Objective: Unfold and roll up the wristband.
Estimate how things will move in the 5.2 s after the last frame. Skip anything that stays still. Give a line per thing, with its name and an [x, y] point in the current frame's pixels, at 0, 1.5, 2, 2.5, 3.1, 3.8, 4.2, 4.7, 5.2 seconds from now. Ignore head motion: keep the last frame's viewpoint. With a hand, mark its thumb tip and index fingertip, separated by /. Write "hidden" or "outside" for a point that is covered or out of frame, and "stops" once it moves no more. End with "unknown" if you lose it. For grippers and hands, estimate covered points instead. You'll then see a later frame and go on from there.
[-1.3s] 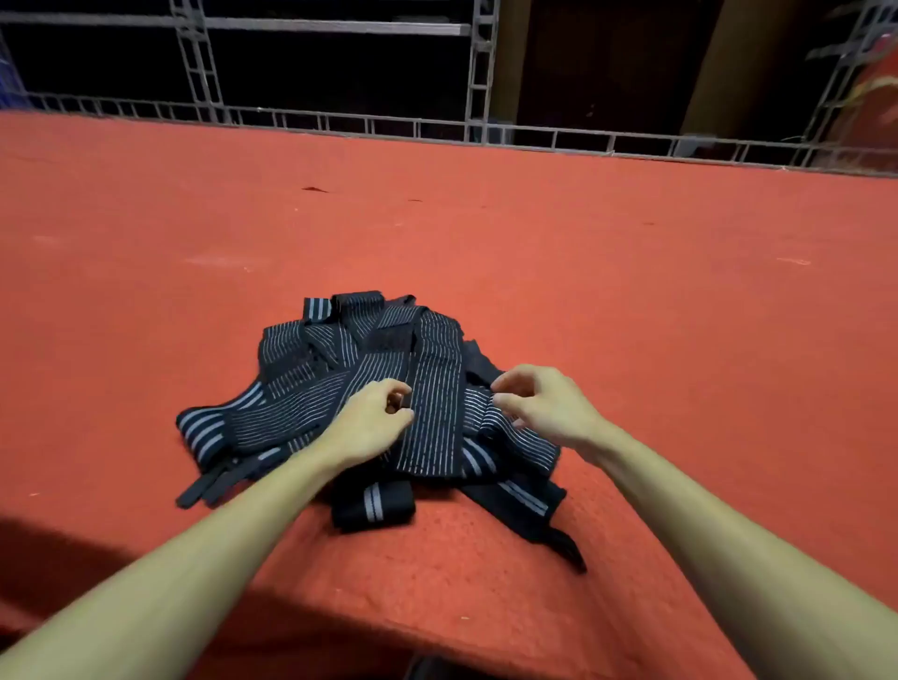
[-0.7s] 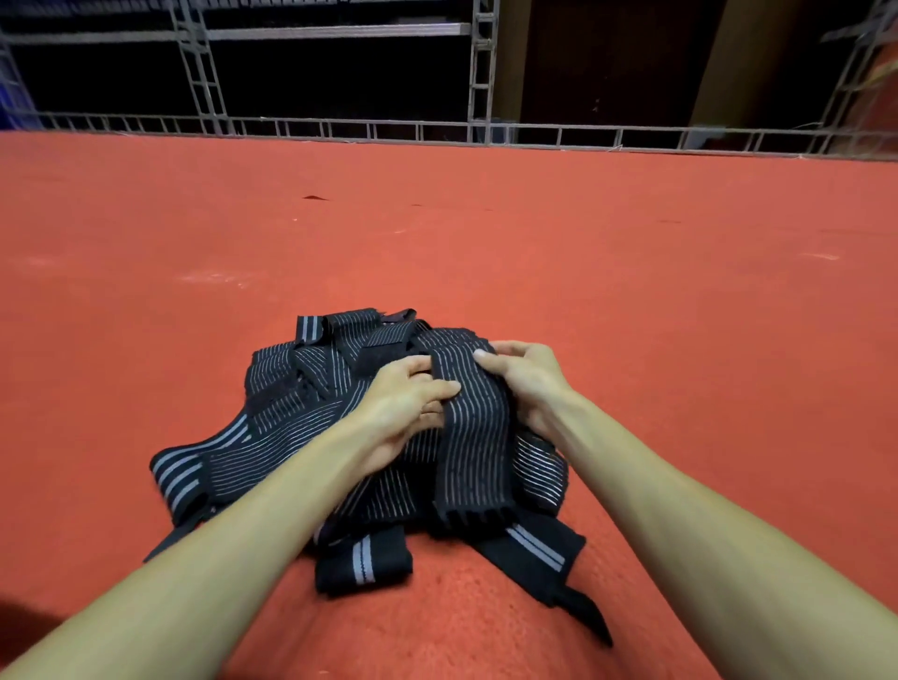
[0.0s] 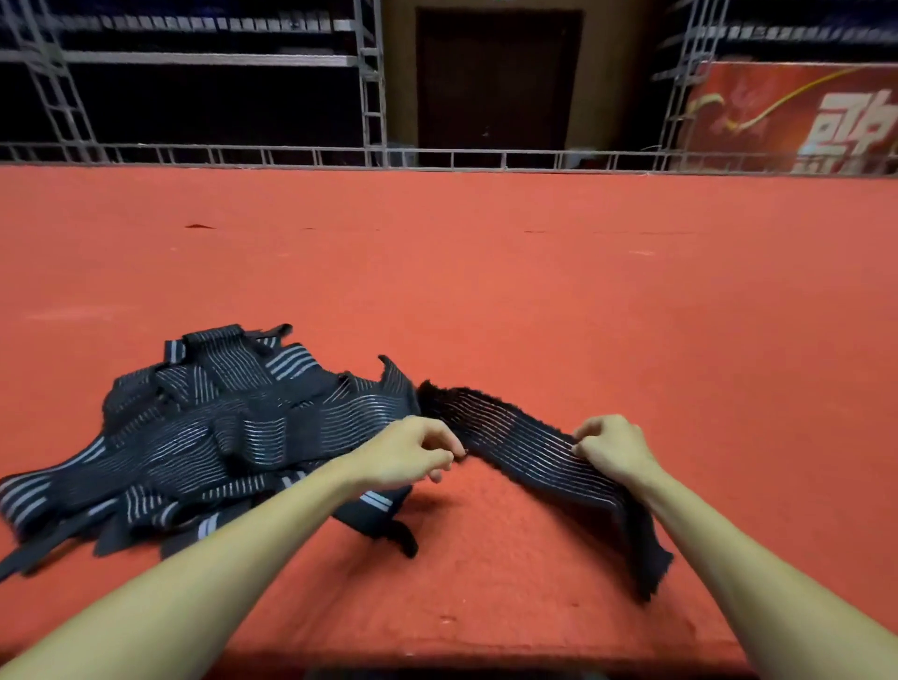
black striped elastic wristband: [540, 456] [587, 434] [665, 477] [587, 519] [589, 555] [587, 545] stops
black striped elastic wristband: [330, 428] [330, 428] [330, 428] [330, 428] [330, 428] [413, 430] [425, 417] [444, 384] [417, 374]
left hand: [446, 456]/[460, 458] [576, 470]/[574, 447] [648, 444]/[659, 431] [556, 487]/[534, 488] [536, 462]/[536, 448] [381, 482]/[397, 468] [390, 473]/[400, 448] [330, 462]/[353, 436] [364, 448]/[368, 412]
right hand: [581, 452]/[568, 449] [591, 362]/[594, 355] [640, 300]/[632, 303] [578, 391]/[577, 384] [556, 417]/[567, 395] [463, 429]/[495, 425] [467, 417]/[484, 398] [526, 338]/[529, 329] [513, 333]/[496, 295]

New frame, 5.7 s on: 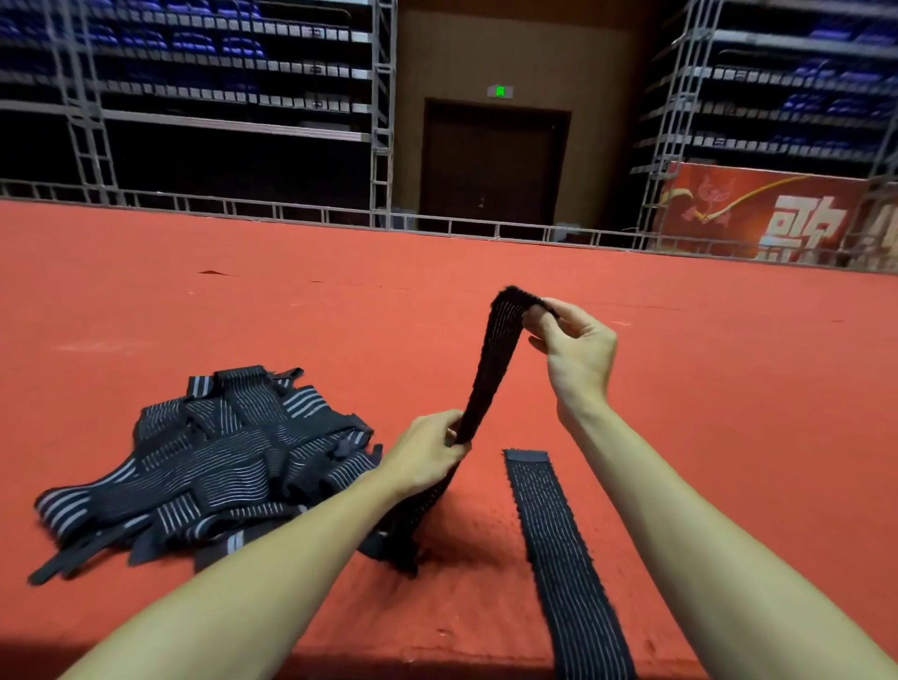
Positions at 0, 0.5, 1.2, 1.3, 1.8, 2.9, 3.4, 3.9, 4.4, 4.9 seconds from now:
black striped elastic wristband: [564, 568] [564, 568] [564, 568] [564, 568] [564, 568] [564, 568] [564, 568] [564, 568] [564, 568] [569, 590]
black striped elastic wristband: [484, 386] [515, 419] [442, 452] [420, 478] [378, 470] [444, 465] [468, 410] [533, 555] [487, 575] [477, 605]
black striped elastic wristband: hidden [428, 468] [386, 451] [370, 449] [332, 452] [333, 460] [314, 457] stops
left hand: [469, 443]/[473, 426] [447, 508]/[464, 488] [340, 440]/[357, 428] [346, 436]/[356, 430] [339, 434]/[347, 424] [311, 426]/[328, 422] [456, 438]/[464, 429] [503, 460]/[512, 458] [471, 506]/[459, 468] [493, 503]/[512, 505]
right hand: [534, 309]/[534, 299] [565, 355]/[563, 352] [455, 419]/[449, 416] [427, 442]/[423, 443] [383, 433]/[379, 431] [455, 433]/[451, 432] [485, 350]/[483, 344] [512, 360]/[514, 354] [495, 439]/[499, 437] [527, 444]/[522, 444]

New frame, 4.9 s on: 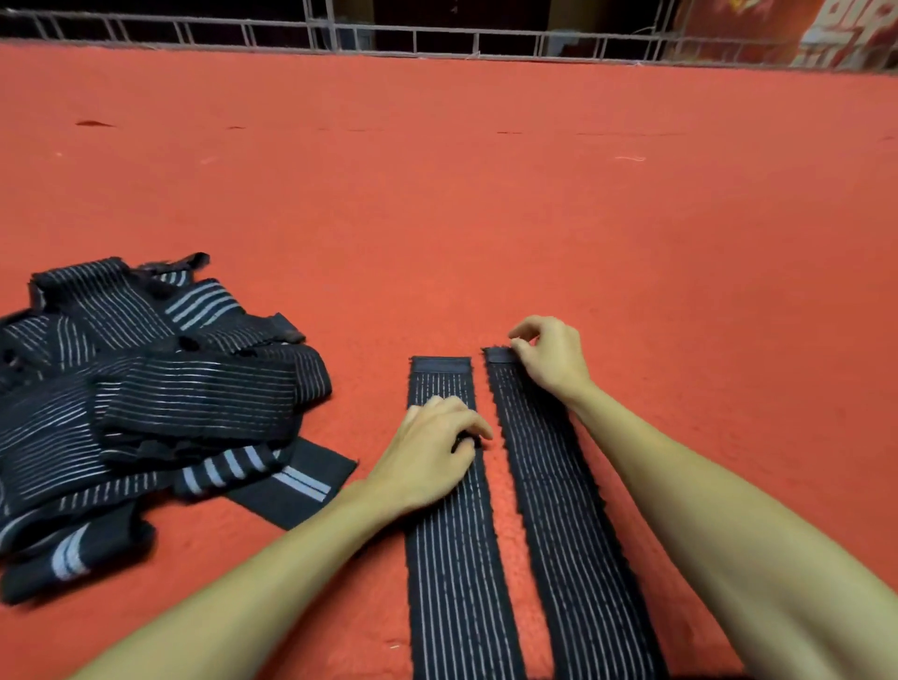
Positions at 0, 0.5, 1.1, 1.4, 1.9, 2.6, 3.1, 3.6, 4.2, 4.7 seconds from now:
black striped elastic wristband: [568, 519] [561, 520] [590, 477] [587, 528] [469, 550] [460, 491] [461, 489] [459, 495] outside [462, 510]
left hand: [469, 433]/[496, 434] [529, 439]/[521, 432] [590, 469]/[586, 470] [607, 524]/[585, 478] [431, 411]/[422, 397] [422, 364]/[426, 351] [428, 355]/[429, 355] [428, 323]/[439, 326] [407, 299]/[461, 287] [428, 338]/[441, 333]
right hand: [517, 341]/[510, 340] [533, 349]/[532, 349] [615, 291]/[616, 294] [578, 288]/[579, 293] [480, 402]/[481, 402] [462, 362]/[462, 359] [464, 361]/[458, 360] [476, 328]/[469, 324] [520, 262]/[498, 279] [465, 316]/[461, 352]

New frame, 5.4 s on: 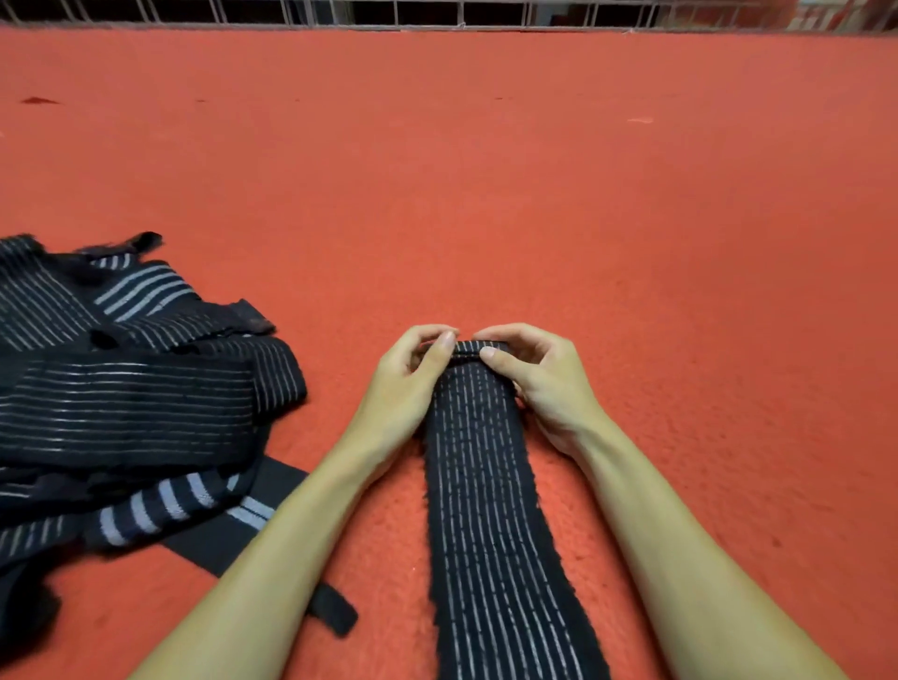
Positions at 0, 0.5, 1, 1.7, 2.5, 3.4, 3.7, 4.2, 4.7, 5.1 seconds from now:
black striped elastic wristband: [491, 505] [487, 488] [490, 480] [487, 475] [486, 477] [483, 478] [486, 474] [470, 482] [509, 422] [507, 398]
left hand: [452, 338]/[462, 333] [448, 356]/[459, 344] [450, 363]/[460, 336] [437, 354]/[452, 339] [434, 334]/[446, 335] [456, 352]/[446, 318] [436, 337]/[440, 335] [457, 374]/[449, 335] [467, 368]/[491, 364] [434, 394]/[455, 336]
right hand: [480, 353]/[474, 341] [473, 350]/[469, 347] [473, 348]/[470, 342] [469, 352]/[466, 329] [461, 365]/[470, 339] [465, 370]/[467, 341] [468, 384]/[480, 356] [470, 345]/[462, 346] [561, 303]/[540, 293] [588, 297]/[560, 286]

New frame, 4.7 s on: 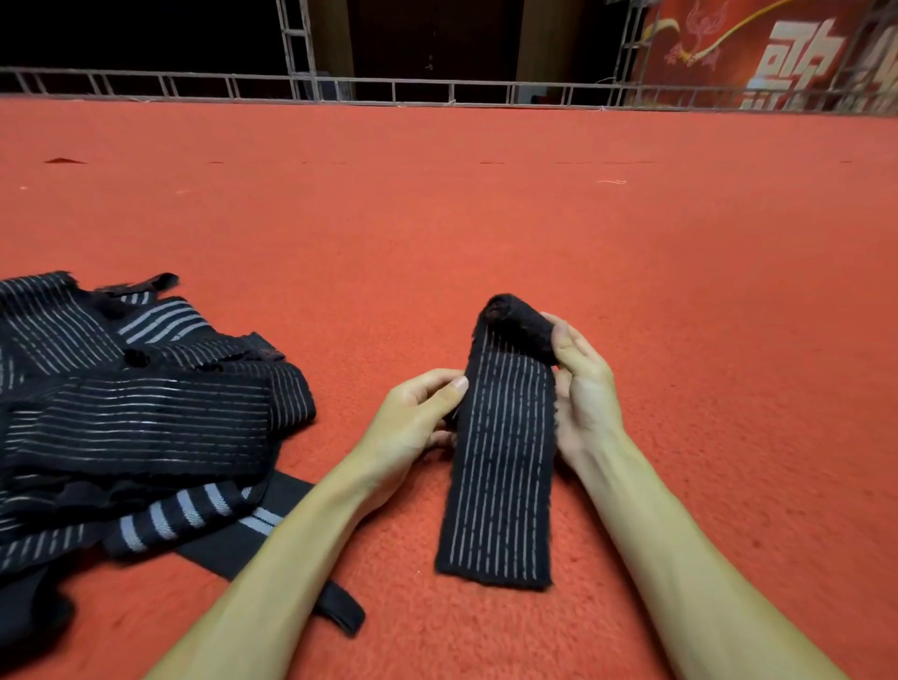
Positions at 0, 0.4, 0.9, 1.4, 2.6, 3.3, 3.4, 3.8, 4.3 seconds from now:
black striped elastic wristband: [505, 435] [503, 414] [466, 441] [462, 433] [456, 426] [464, 410] [461, 403] [457, 368] [459, 377]
left hand: [466, 384]/[488, 382] [436, 409]/[455, 357] [450, 357]/[436, 334] [449, 352]/[445, 347] [442, 375]/[432, 346] [437, 359]/[444, 343] [434, 359]/[439, 346] [439, 379]/[428, 342] [439, 408]/[434, 350]
right hand: [548, 325]/[530, 320] [571, 320]/[547, 314] [470, 370]/[470, 351] [461, 367]/[470, 340] [469, 345]/[457, 327] [467, 373]/[472, 350] [464, 381]/[472, 351] [465, 386]/[472, 338] [474, 380]/[484, 351]

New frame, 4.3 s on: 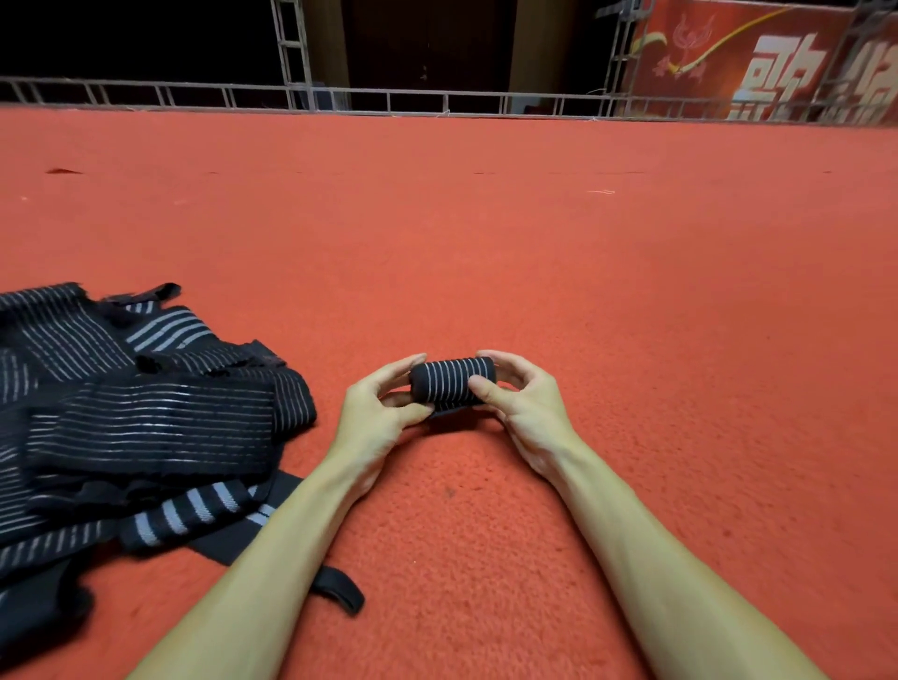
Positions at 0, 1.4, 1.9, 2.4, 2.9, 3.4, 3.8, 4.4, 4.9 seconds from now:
black striped elastic wristband: [452, 381] [648, 379] [658, 374] stops
black striped elastic wristband: [152, 426] [152, 426] [152, 426] [114, 433] [344, 487] [417, 509] [432, 518] [442, 512] [494, 485]
left hand: [433, 411]/[428, 356] [570, 400]/[570, 366] [176, 406]/[227, 381] [129, 436]/[104, 366] [337, 412]/[366, 391] [433, 441]/[439, 421] [416, 369]/[404, 350] [370, 404]/[390, 368] [465, 430]/[466, 398]
right hand: [467, 384]/[476, 356] [682, 376]/[688, 338] [315, 407]/[321, 376] [256, 394]/[240, 382] [436, 445]/[413, 429] [469, 504]/[440, 489] [523, 482]/[490, 466] [543, 390]/[499, 404] [561, 291]/[552, 283]

